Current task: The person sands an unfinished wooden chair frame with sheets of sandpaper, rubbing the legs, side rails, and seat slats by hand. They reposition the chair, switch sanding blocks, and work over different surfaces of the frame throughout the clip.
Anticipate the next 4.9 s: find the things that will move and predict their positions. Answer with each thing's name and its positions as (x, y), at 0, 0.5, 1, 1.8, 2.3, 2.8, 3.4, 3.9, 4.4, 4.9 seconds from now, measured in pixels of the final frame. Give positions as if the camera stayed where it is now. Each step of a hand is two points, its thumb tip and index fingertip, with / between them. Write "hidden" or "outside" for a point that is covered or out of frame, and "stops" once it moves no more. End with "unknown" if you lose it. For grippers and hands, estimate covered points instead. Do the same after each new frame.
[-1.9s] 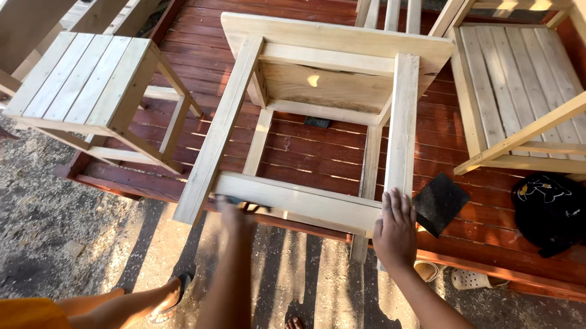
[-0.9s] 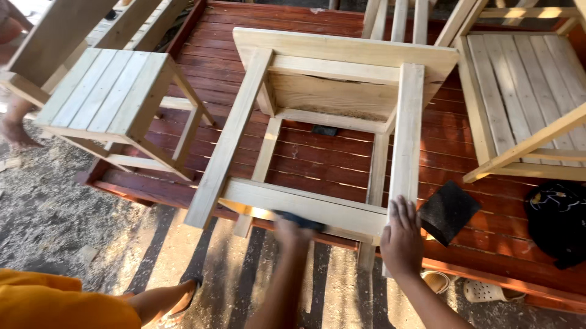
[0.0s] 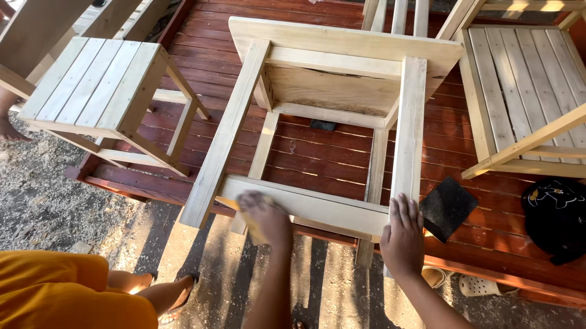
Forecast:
unfinished wooden frame with slatted shelf: (320, 115) (319, 116) (317, 116) (316, 115) (323, 124) (332, 126) (329, 128) (352, 127) (376, 135) (379, 138)
sandpaper sheet, dark with tan backing: (256, 218) (246, 205) (312, 208) (248, 203) (298, 152) (258, 130) (254, 131) (269, 85) (287, 76) (294, 75)
left hand: (268, 200)/(252, 195) (272, 189)/(267, 177) (342, 205)/(335, 206) (283, 194)/(282, 196) (289, 138)/(288, 140) (235, 118)/(237, 128) (233, 126)/(235, 136) (245, 81)/(251, 91) (265, 69)/(276, 65) (274, 70)/(285, 68)
right hand: (392, 222)/(396, 199) (389, 221)/(396, 199) (386, 221)/(395, 197) (384, 190)/(405, 163) (386, 167)/(412, 141) (401, 141)/(428, 154) (418, 137)/(425, 162) (490, 97)/(471, 131) (537, 101)/(523, 107) (532, 103)/(522, 113)

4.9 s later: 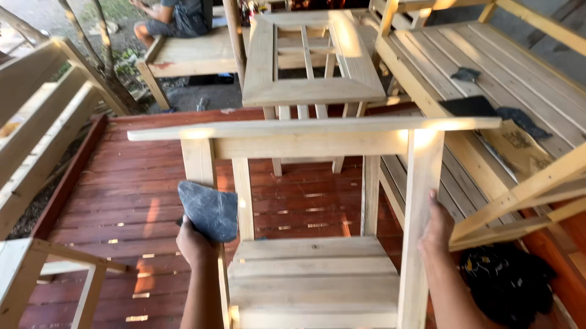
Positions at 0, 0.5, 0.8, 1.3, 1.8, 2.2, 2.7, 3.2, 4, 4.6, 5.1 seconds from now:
sandpaper sheet, dark with tan backing: (209, 211) (221, 212) (297, 293) (254, 275) (261, 276) (311, 282) (286, 276) (271, 276) (266, 245) (256, 283) (300, 289)
left hand: (184, 215)/(197, 207) (226, 231)/(220, 217) (325, 296)/(322, 279) (265, 277)/(262, 269) (285, 269)/(272, 265) (324, 281)/(320, 282) (299, 281)/(296, 287) (292, 273)/(279, 288) (269, 256)/(264, 255) (282, 282)/(265, 277) (308, 300)/(301, 283)
right hand: (433, 194)/(430, 197) (370, 245)/(395, 226) outside/(350, 284) outside/(359, 272) (340, 320)/(356, 265) (339, 323)/(350, 266) (338, 325)/(350, 267) (339, 327)/(351, 270) stops

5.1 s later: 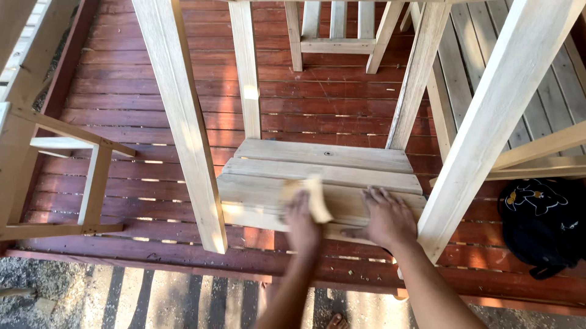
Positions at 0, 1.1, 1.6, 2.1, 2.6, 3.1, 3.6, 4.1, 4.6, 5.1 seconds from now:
sandpaper sheet, dark with tan backing: (307, 198) (287, 186) (251, 181) (245, 177) (245, 180) (255, 184) (305, 187) (309, 193) (321, 202) (341, 204)
left hand: (314, 210)/(308, 193) (300, 196)/(294, 195) (271, 198)/(267, 192) (280, 192)/(268, 197) (279, 187)/(261, 196) (290, 192)/(275, 202) (308, 192)/(303, 199) (319, 200)/(308, 199) (330, 208)/(321, 194) (342, 213)/(339, 200)
right hand: (342, 240)/(367, 190) (341, 239)/(364, 189) (343, 239)/(365, 190) (343, 241)/(366, 190) (342, 241)/(365, 189) (344, 241)/(366, 191) (343, 243)/(365, 192) (346, 243)/(366, 193) (344, 242)/(363, 189) (344, 225)/(367, 194)

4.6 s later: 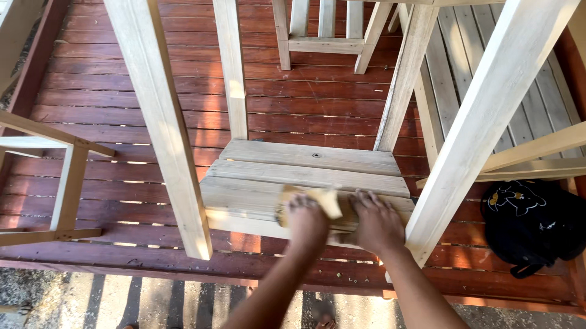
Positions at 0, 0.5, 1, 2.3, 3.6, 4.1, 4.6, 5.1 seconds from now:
sandpaper sheet, dark with tan backing: (309, 204) (330, 205) (264, 194) (366, 199) (389, 204) (381, 208) (323, 223) (306, 220)
left hand: (318, 209)/(309, 195) (330, 215)/(327, 201) (271, 206)/(276, 188) (378, 210)/(383, 199) (394, 235)/(406, 220) (385, 235)/(395, 218) (334, 246)/(362, 222) (321, 246)/(341, 224)
right hand: (332, 244)/(351, 191) (332, 228)/(355, 196) (461, 183)/(484, 185) (447, 192)/(443, 194) (448, 196)/(440, 202) (447, 195)/(443, 199) (452, 195)/(446, 195) (456, 190)/(449, 191)

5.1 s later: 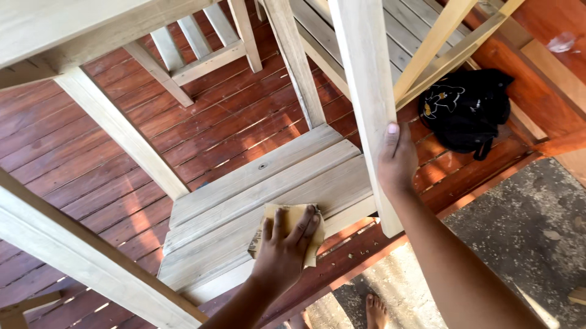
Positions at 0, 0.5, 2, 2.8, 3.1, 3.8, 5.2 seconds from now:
sandpaper sheet, dark with tan backing: (288, 230) (354, 155) (322, 167) (308, 194) (328, 171) (331, 168) (336, 169)
left hand: (315, 244)/(320, 213) (357, 159)/(371, 155) (351, 169)/(347, 154) (330, 201)/(333, 183) (365, 175)/(365, 160) (354, 173)/(344, 178) (375, 178)/(374, 165)
right hand: (393, 125)/(389, 129) (395, 123)/(384, 129) (383, 131)/(381, 130) (359, 188)/(398, 155) (355, 195)/(399, 156) (357, 202)/(398, 162) (358, 210)/(404, 164)

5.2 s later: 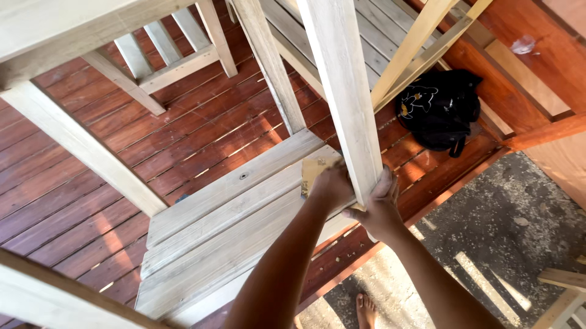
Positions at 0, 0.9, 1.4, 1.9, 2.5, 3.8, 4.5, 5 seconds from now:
unfinished wooden frame with slatted shelf: (240, 192) (242, 192) (240, 191) (243, 191) (244, 191) (249, 184) stops
sandpaper sheet, dark with tan backing: (319, 173) (316, 172) (315, 179) (299, 201) (281, 219) (221, 257) (209, 225) (191, 237)
left hand: (358, 180)/(355, 168) (345, 173)/(335, 173) (340, 184)/(343, 165) (315, 211)/(321, 184) (301, 225)/(306, 197) (248, 251)/(240, 223) (235, 223)/(228, 206) (220, 230)/(212, 215)
right hand: (343, 213)/(385, 166) (344, 210)/(383, 162) (343, 209)/(384, 161) (342, 207)/(385, 161) (345, 203)/(384, 160) (297, 198)/(295, 185) stops

